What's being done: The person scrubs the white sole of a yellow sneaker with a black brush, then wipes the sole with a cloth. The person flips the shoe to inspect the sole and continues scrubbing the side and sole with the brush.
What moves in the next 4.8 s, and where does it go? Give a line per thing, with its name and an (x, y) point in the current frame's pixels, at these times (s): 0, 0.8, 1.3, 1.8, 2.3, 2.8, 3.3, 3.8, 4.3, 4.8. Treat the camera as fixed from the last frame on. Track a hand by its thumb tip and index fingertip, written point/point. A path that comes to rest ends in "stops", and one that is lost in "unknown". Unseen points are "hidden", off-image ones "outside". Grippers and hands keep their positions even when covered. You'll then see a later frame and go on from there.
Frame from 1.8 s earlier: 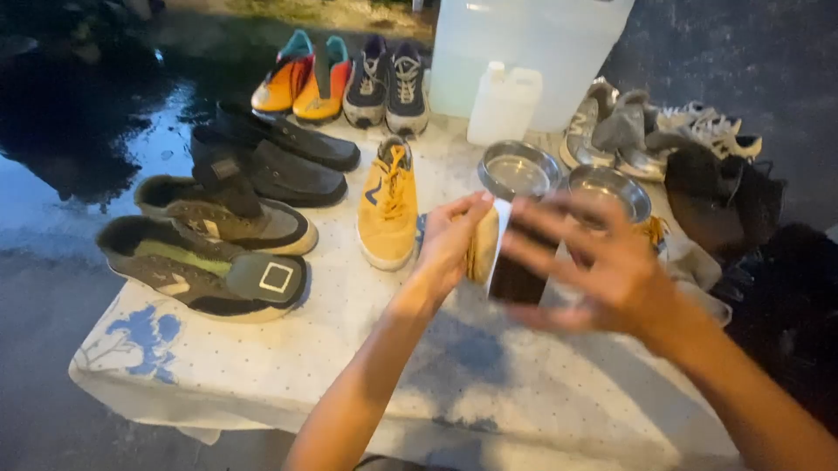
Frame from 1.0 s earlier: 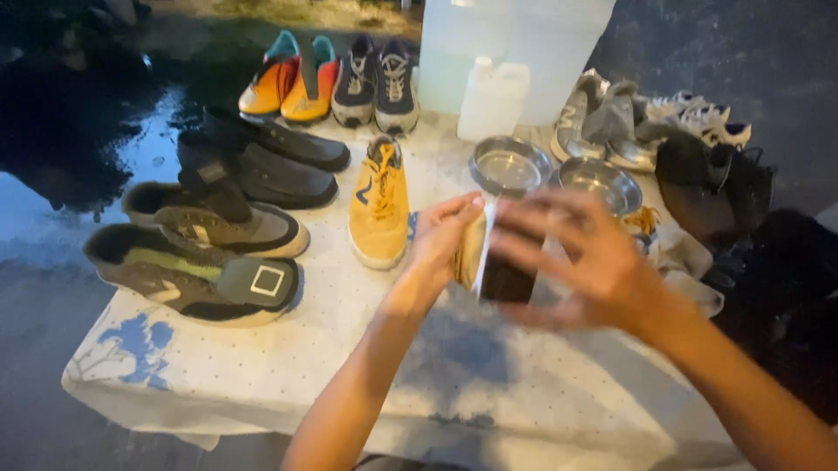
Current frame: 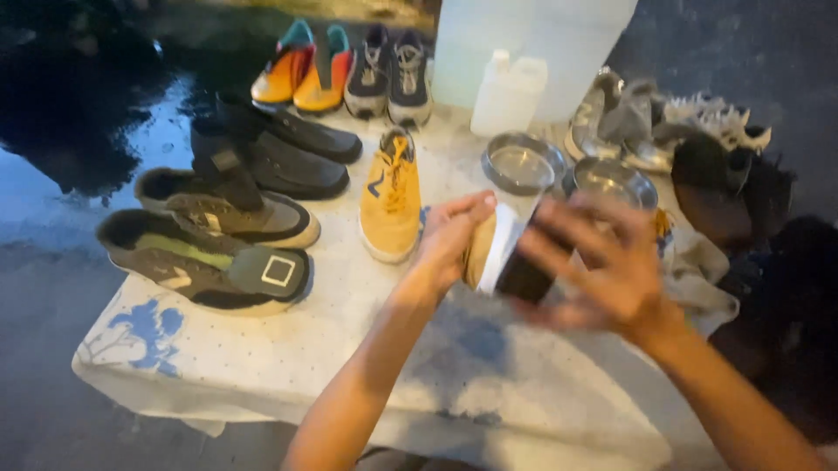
unlaced yellow sneaker with white sole: (491, 246) (489, 251) (485, 250) (491, 252) (500, 244) (498, 243) (500, 244) (497, 249) (498, 256) (482, 269)
black brush with white bristles: (534, 255) (545, 227) (529, 267) (529, 282) (535, 277) (540, 274) (561, 262) (574, 249) (550, 262) (536, 239)
left hand: (496, 199)/(491, 192) (502, 204)/(504, 196) (500, 208)/(502, 201) (496, 207)/(498, 196) (494, 204)/(495, 195) (485, 201)/(485, 196) (483, 204)/(482, 196) (482, 204)/(478, 195) (493, 211)/(489, 200) (494, 224)/(493, 209)
right hand: (519, 302)/(520, 248) (509, 272)/(528, 202) (496, 312)/(510, 251) (508, 332)/(515, 278) (490, 312)/(528, 256) (496, 303)/(534, 257) (519, 297)/(566, 245) (529, 281)/(579, 229) (520, 310)/(542, 246) (512, 292)/(518, 222)

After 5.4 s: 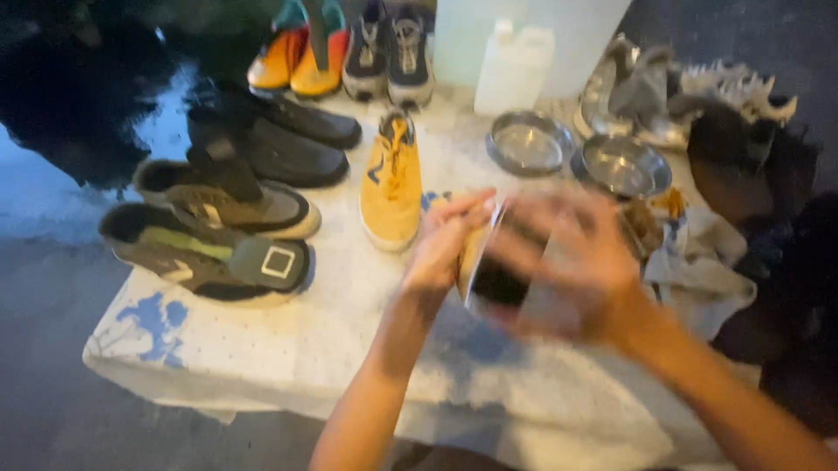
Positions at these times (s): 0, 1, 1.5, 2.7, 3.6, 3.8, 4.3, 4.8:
unlaced yellow sneaker with white sole: (475, 251) (488, 245) (478, 222) (472, 218) (462, 212) stops
black brush with white bristles: (508, 259) (578, 201) (606, 220) (549, 260) (466, 274) (472, 264) (467, 277) (463, 275)
left hand: (493, 208)/(495, 193) (491, 194)/(494, 178) (486, 174)/(482, 159) (471, 181)/(465, 162) stops
right hand: (489, 305)/(497, 240) (567, 227)/(584, 162) (658, 216)/(598, 194) (548, 298)/(547, 234) (462, 292)/(449, 283) (459, 295)/(460, 265) (470, 280)/(457, 293) (458, 295)/(449, 286)

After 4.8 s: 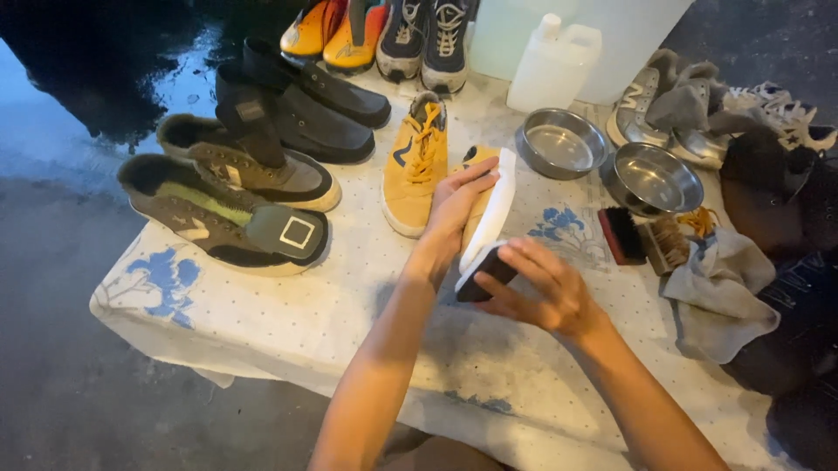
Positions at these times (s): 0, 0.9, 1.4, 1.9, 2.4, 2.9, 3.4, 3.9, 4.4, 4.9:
unlaced yellow sneaker with white sole: (487, 207) (493, 211) (492, 212) (495, 214) (493, 211) (492, 219) (491, 216) (489, 225) (487, 223) (506, 215)
black brush with white bristles: (487, 272) (489, 290) (524, 237) (542, 215) (521, 243) (508, 271) (510, 276) (588, 213) (515, 303) (614, 269)
left hand: (501, 176)/(494, 158) (507, 180)/(501, 160) (509, 180)/(503, 160) (506, 183)/(500, 163) (504, 178)/(499, 160) (507, 185)/(504, 166) (508, 186)/(506, 166) (503, 180)/(506, 173) (496, 176)/(504, 172) (512, 172)/(510, 155)
right hand: (478, 292)/(473, 282) (474, 315)/(474, 286) (492, 279)/(521, 228) (513, 245)/(534, 205) (493, 281)/(506, 238) (475, 308)/(480, 269) (482, 323)/(485, 279) (569, 247)/(567, 187) (486, 354)/(494, 292) (591, 288)/(614, 275)

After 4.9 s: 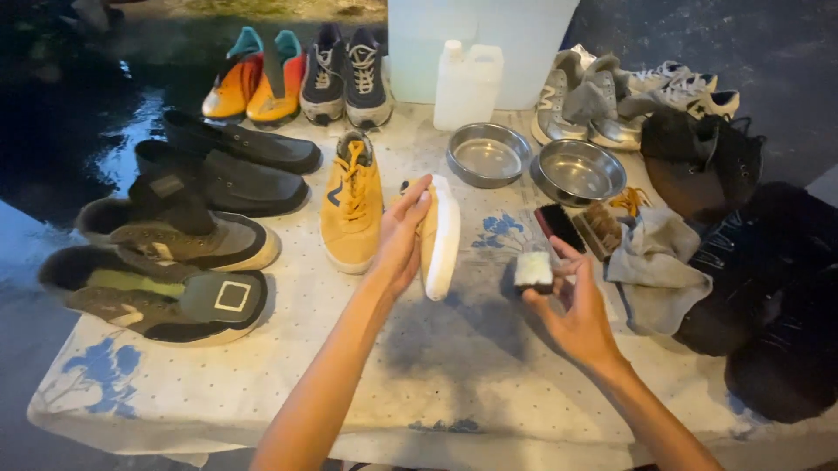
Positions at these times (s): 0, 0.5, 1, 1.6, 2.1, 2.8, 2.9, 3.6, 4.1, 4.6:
unlaced yellow sneaker with white sole: (437, 235) (429, 241) (428, 239) (430, 244) (423, 249) (414, 240) (412, 232) (423, 237) (434, 231) (436, 222)
black brush with white bristles: (533, 272) (500, 324) stops
grey cloth: (656, 270) (656, 270) (664, 239) (479, 249) (452, 233) (422, 271) (409, 275) (433, 323) (500, 277) (457, 274)
left hand: (430, 196)/(431, 178) (422, 200)/(425, 182) (423, 201)/(424, 180) (423, 199)/(425, 183) (414, 210)/(412, 183) (413, 206)/(400, 175) (411, 205)/(400, 175) (403, 202)/(405, 183) (407, 182)/(412, 167) (411, 178)/(409, 163)
right hand: (527, 291)/(549, 273) (607, 295)/(645, 247) (681, 262)/(695, 206) (474, 247)/(468, 202) (444, 234)/(434, 198) (409, 278)/(415, 249) (398, 285)/(399, 261) (418, 348)/(413, 337) (488, 290)/(501, 256) (464, 303)/(463, 274)

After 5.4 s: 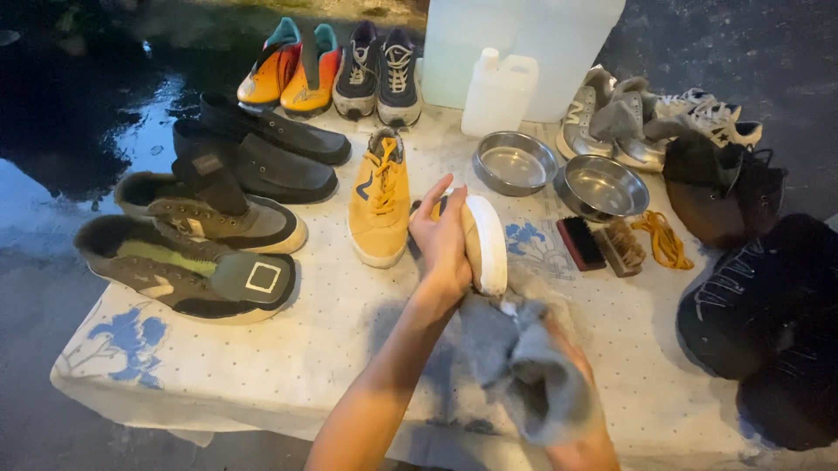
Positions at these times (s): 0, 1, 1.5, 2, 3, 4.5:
unlaced yellow sneaker with white sole: (482, 242) (479, 246) (470, 225) (473, 241) (489, 234) (447, 251)
grey cloth: (524, 364) (546, 252) (510, 269) (506, 349) (515, 307) (476, 365)
left hand: (462, 190)/(453, 175) (462, 186)/(456, 180) (467, 188)/(461, 179) (459, 186)/(453, 177) (475, 180)/(468, 176) (454, 215)/(445, 188)
right hand: (508, 356)/(527, 346) (514, 246)/(541, 185) (531, 291)/(489, 239) (513, 377)/(490, 341) (500, 311)/(489, 315) (476, 387)/(467, 370)

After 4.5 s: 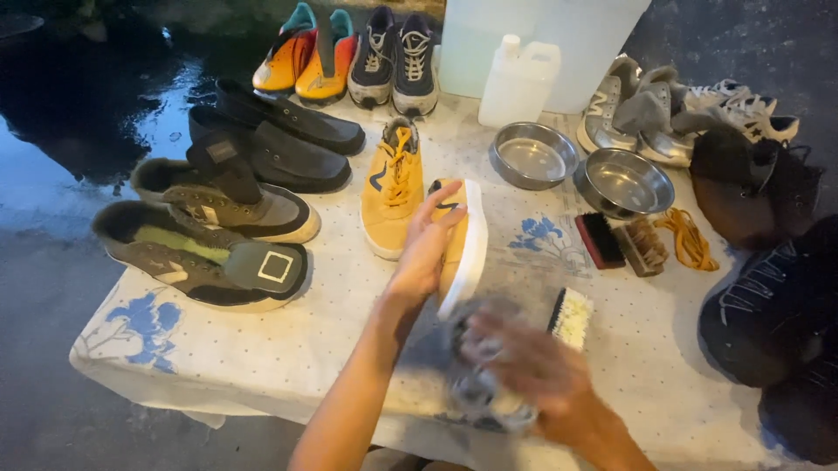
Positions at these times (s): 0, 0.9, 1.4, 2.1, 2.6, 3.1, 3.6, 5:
unlaced yellow sneaker with white sole: (460, 246) (457, 232) (462, 201) (459, 210) (465, 209) (472, 230) (502, 241) (531, 228)
grey cloth: (487, 366) (437, 337) (535, 257) (442, 280) (698, 322) (711, 352) stops
left hand: (468, 210)/(459, 181) (460, 213)/(467, 186) (464, 194)/(471, 147) (447, 204)/(452, 161) (450, 199)/(468, 160) (492, 202)/(503, 157) (525, 192)/(543, 141) (476, 258)/(482, 242)
right hand: (486, 387)/(477, 369) (420, 353)/(406, 327) (534, 264)/(527, 227) (442, 299)/(431, 272) (689, 324)/(678, 264) (545, 284)/(558, 204) (505, 242)/(524, 199) (583, 219)/(554, 190)

